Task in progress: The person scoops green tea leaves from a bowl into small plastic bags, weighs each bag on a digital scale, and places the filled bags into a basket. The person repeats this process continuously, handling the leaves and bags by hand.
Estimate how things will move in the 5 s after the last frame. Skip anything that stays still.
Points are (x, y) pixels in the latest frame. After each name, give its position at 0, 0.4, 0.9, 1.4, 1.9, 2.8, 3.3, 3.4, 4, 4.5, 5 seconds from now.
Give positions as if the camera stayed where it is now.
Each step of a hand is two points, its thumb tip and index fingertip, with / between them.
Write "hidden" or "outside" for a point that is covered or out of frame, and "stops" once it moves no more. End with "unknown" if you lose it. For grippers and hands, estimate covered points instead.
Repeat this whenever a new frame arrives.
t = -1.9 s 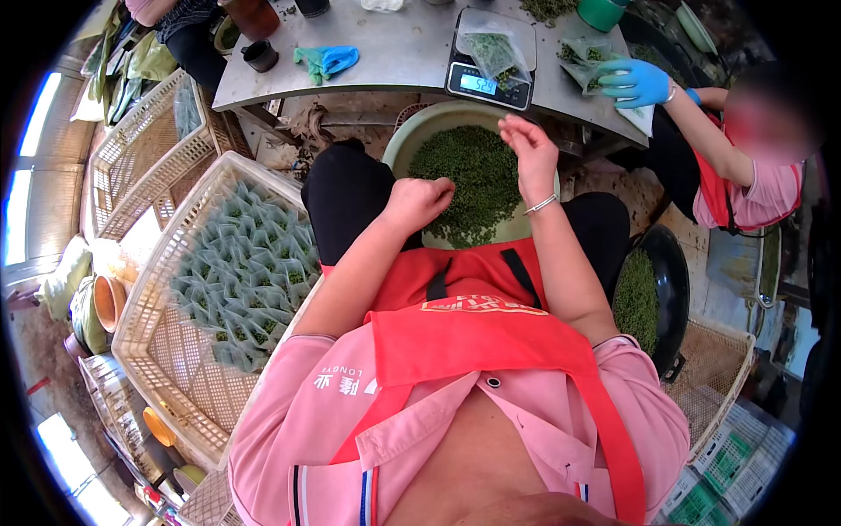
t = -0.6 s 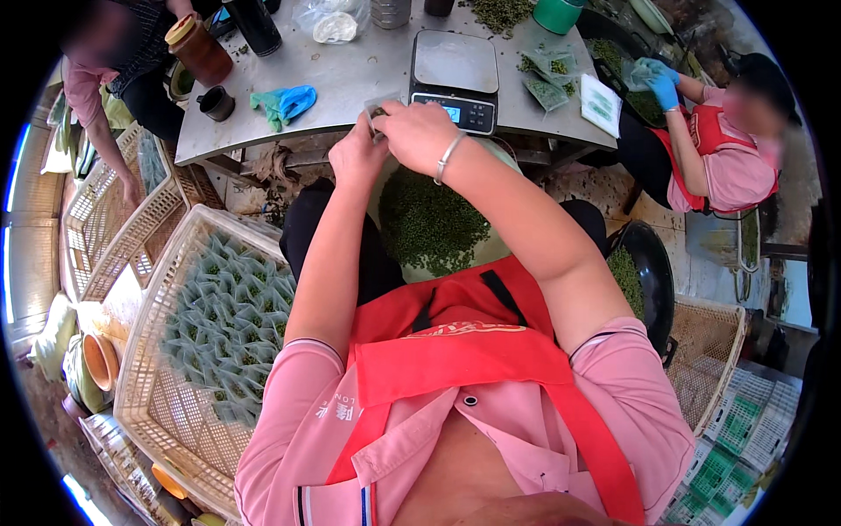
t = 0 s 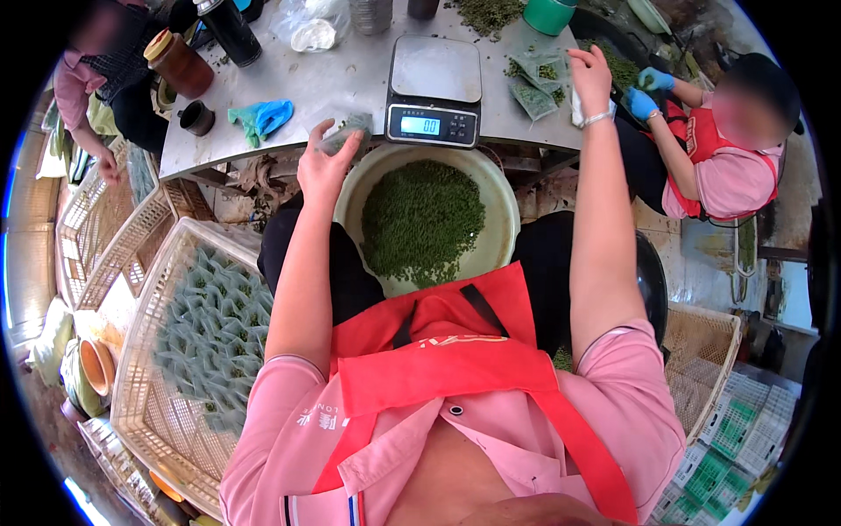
small clear bag of green leaves: (347, 134) (342, 146) (185, 457) hidden hidden hidden hidden hidden hidden hidden hidden
small clear bag of green leaves: (543, 68) (496, 25) (426, 84) (426, 84) (426, 84) (340, 135) (367, 133) (372, 132) (331, 147) (157, 435) hidden
small clear bag of green leaves: hidden hidden hidden hidden (531, 73) (531, 73) (531, 73) (531, 73) (497, 46) (436, 85) (436, 85)
left hand: (359, 132)/(332, 123) (325, 142)/(324, 138) (181, 447)/(179, 447) (241, 418)/(233, 417) (212, 338)/(202, 333) (351, 145)/(333, 131) (349, 152)/(346, 128) (358, 155)/(346, 133) (326, 148)/(316, 141) (155, 427)/(154, 428) (205, 407)/(192, 408)
right hand: (573, 55)/(570, 49) (508, 49)/(511, 29) (420, 215)/(423, 203) (428, 272)/(432, 264) (429, 240)/(429, 234) (351, 149)/(351, 143) (362, 166)/(358, 164) (368, 161)/(356, 160) (517, 59)/(516, 40) (448, 180)/(439, 172) (423, 270)/(428, 257)

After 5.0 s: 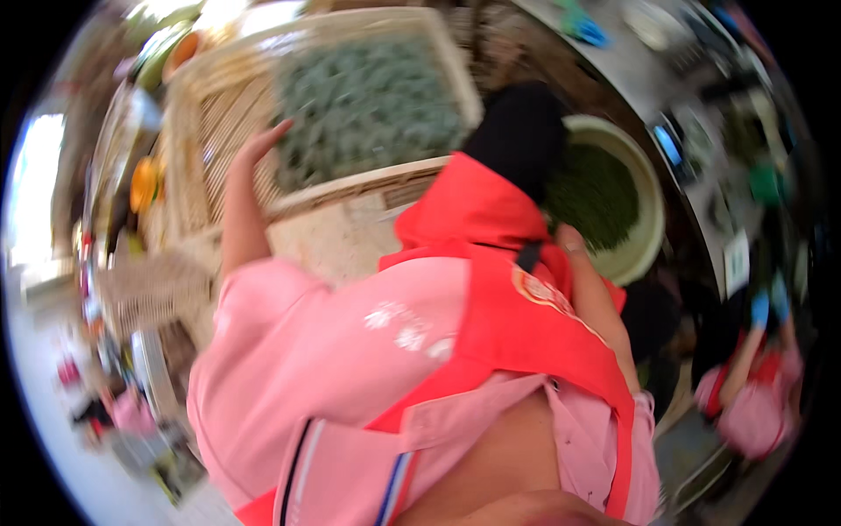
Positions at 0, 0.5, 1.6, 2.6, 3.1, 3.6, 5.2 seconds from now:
green sprig: hidden hidden (619, 191) (632, 194) (643, 194) (690, 162) hidden
left hand: (288, 128)/(268, 122) (559, 161)/(574, 152) (605, 193)/(608, 187) (612, 190)/(607, 191) (606, 196)/(600, 190) (600, 196)/(594, 193) (650, 179)/(670, 171)
right hand: (547, 234)/(556, 231) (584, 213)/(584, 213) (622, 194)/(627, 192) (644, 204)/(643, 201) (657, 205)/(657, 204) (683, 161)/(696, 163) (681, 167)/(673, 174)

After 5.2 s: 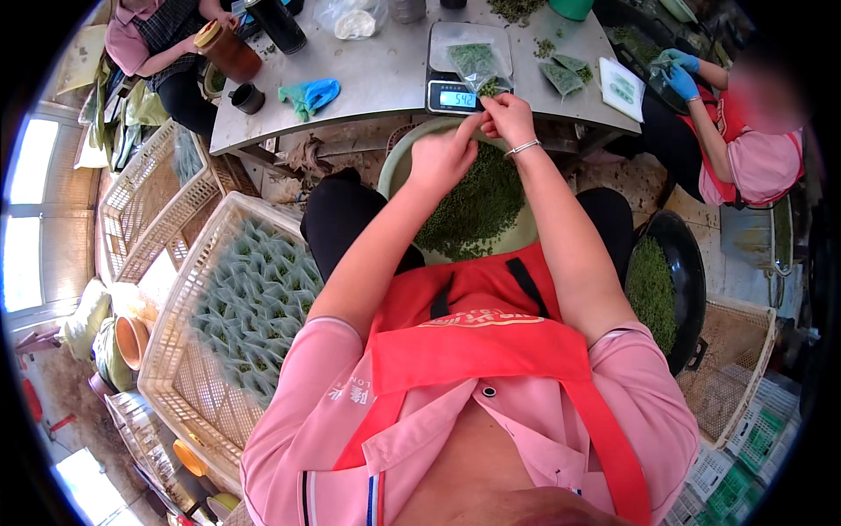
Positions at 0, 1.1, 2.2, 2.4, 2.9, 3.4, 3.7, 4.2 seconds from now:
small clear bag of green leaves: (474, 62) (474, 62) (474, 62) (474, 62) (474, 62) (467, 59) (425, 69) (395, 99)
left hand: (469, 143)/(474, 117) (455, 191)/(460, 184) (428, 174)/(429, 167) (432, 175)/(433, 169) (429, 177)/(431, 171) (433, 168)/(434, 162) (405, 113)/(387, 93) (391, 127)/(383, 98)
right hand: (482, 96)/(485, 107) (477, 174)/(471, 179) (466, 259)/(464, 258) (466, 225)/(468, 226) (501, 105)/(495, 84) (476, 91)/(475, 74) (432, 83)/(428, 79) (404, 131)/(399, 126)

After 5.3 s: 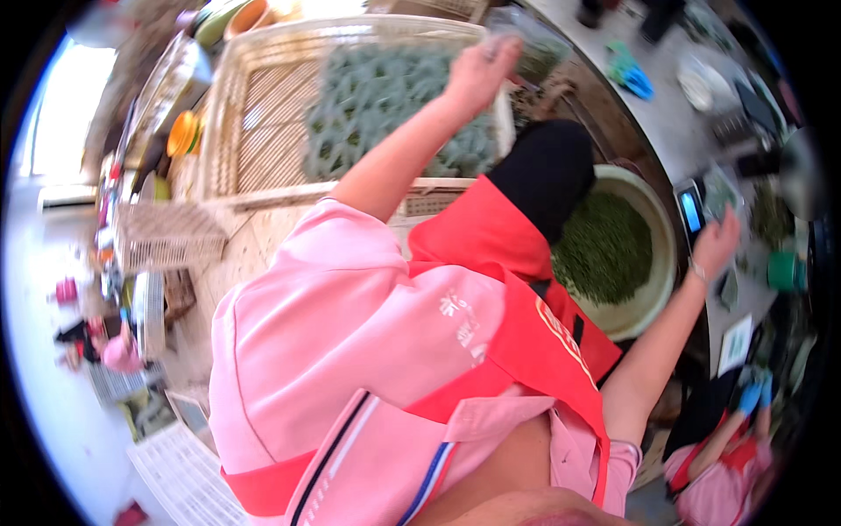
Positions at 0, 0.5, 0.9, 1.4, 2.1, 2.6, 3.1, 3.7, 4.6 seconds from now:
small clear bag of green leaves: (528, 47) (312, 93) hidden hidden hidden hidden hidden hidden hidden
green sprig: hidden hidden hidden hidden hidden hidden hidden (658, 243) (688, 241)
left hand: (508, 43)/(511, 45) (311, 87)/(302, 91) (356, 61)/(338, 43) (621, 191)/(630, 181) (626, 243)/(642, 219) (620, 238)/(616, 235) (623, 226)/(612, 233) (627, 229)/(629, 227) (627, 228)/(626, 230)
right hand: (717, 222)/(726, 203) (578, 264)/(580, 257) (554, 281)/(555, 280) (674, 249)/(681, 238) (649, 238)/(652, 235) (652, 254)/(652, 253) (669, 247)/(678, 239) (669, 256)/(668, 254) (693, 263)/(693, 263)

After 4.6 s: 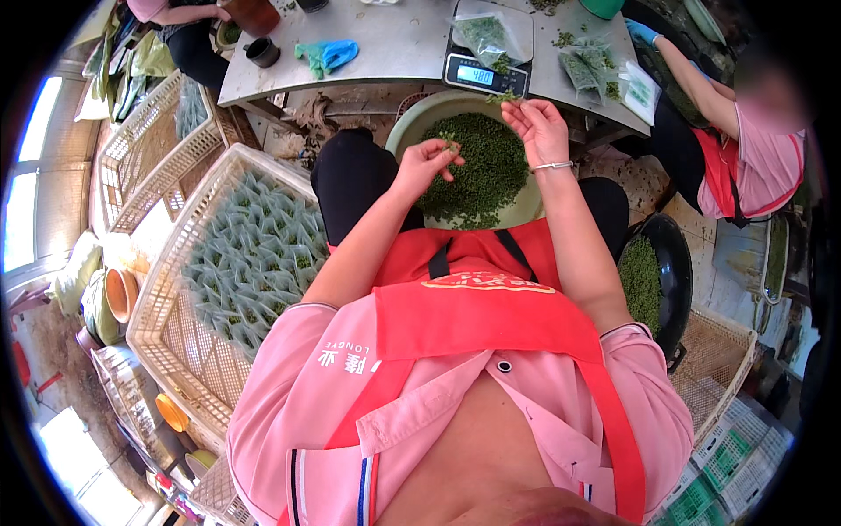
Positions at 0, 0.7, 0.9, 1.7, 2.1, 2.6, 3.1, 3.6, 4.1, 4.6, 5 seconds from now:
green sprig: (501, 97) (502, 75) hidden hidden hidden hidden hidden hidden hidden hidden hidden
green sprig: hidden hidden hidden hidden (457, 217) (506, 154) (503, 91) hidden hidden hidden hidden
left hand: (453, 149)/(457, 148) (467, 157)/(469, 176) (455, 152)/(462, 167) (393, 102)/(395, 103) (398, 102)/(399, 103) (399, 104)/(400, 106) (395, 110)/(396, 110) (403, 110)/(404, 111) stops
right hand: (526, 104)/(526, 103) (477, 164)/(472, 155) (483, 147)/(482, 146) (470, 219)/(487, 213) (453, 208)/(453, 208) (516, 149)/(508, 145) (513, 103)/(512, 97) (509, 142)/(508, 141) (467, 165)/(463, 165) (456, 213)/(453, 210) (509, 83)/(511, 77)

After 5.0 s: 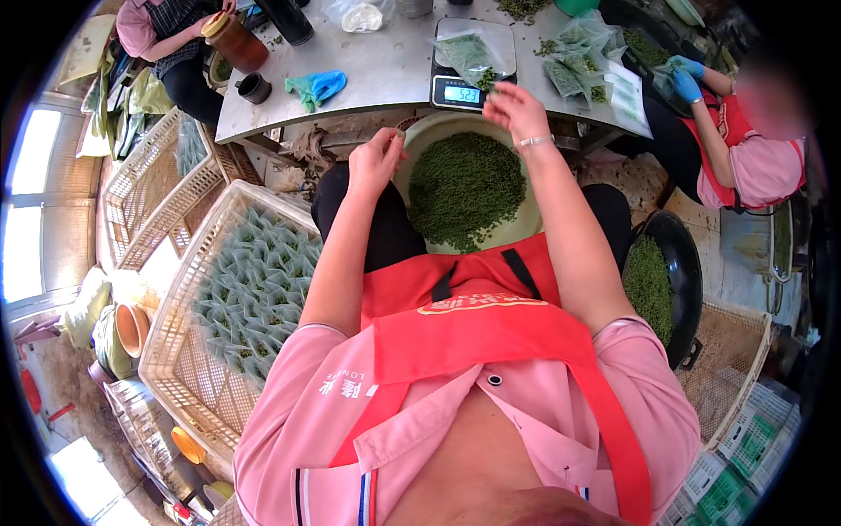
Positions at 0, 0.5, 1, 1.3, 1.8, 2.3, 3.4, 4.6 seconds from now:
small clear bag of green leaves: (468, 57) (468, 57) (457, 45) (405, 88) (418, 95) (405, 100) (189, 350) hidden
small clear bag of green leaves: (586, 74) (586, 74) (586, 74) (586, 74) (586, 74) (574, 66) (459, 47) (451, 53)
left hand: (401, 138)/(401, 138) (405, 139)/(404, 136) (410, 127)/(401, 108) (412, 120)/(395, 103) (414, 122)/(403, 92) (420, 108)/(391, 94) (182, 352)/(191, 353) (420, 178)/(421, 163)
right hand: (495, 100)/(497, 93) (485, 172)/(486, 166) (467, 67)/(463, 60) (410, 108)/(410, 105) (426, 124)/(420, 117) (578, 66)/(576, 65) (479, 161)/(473, 150) (473, 83)/(466, 65)

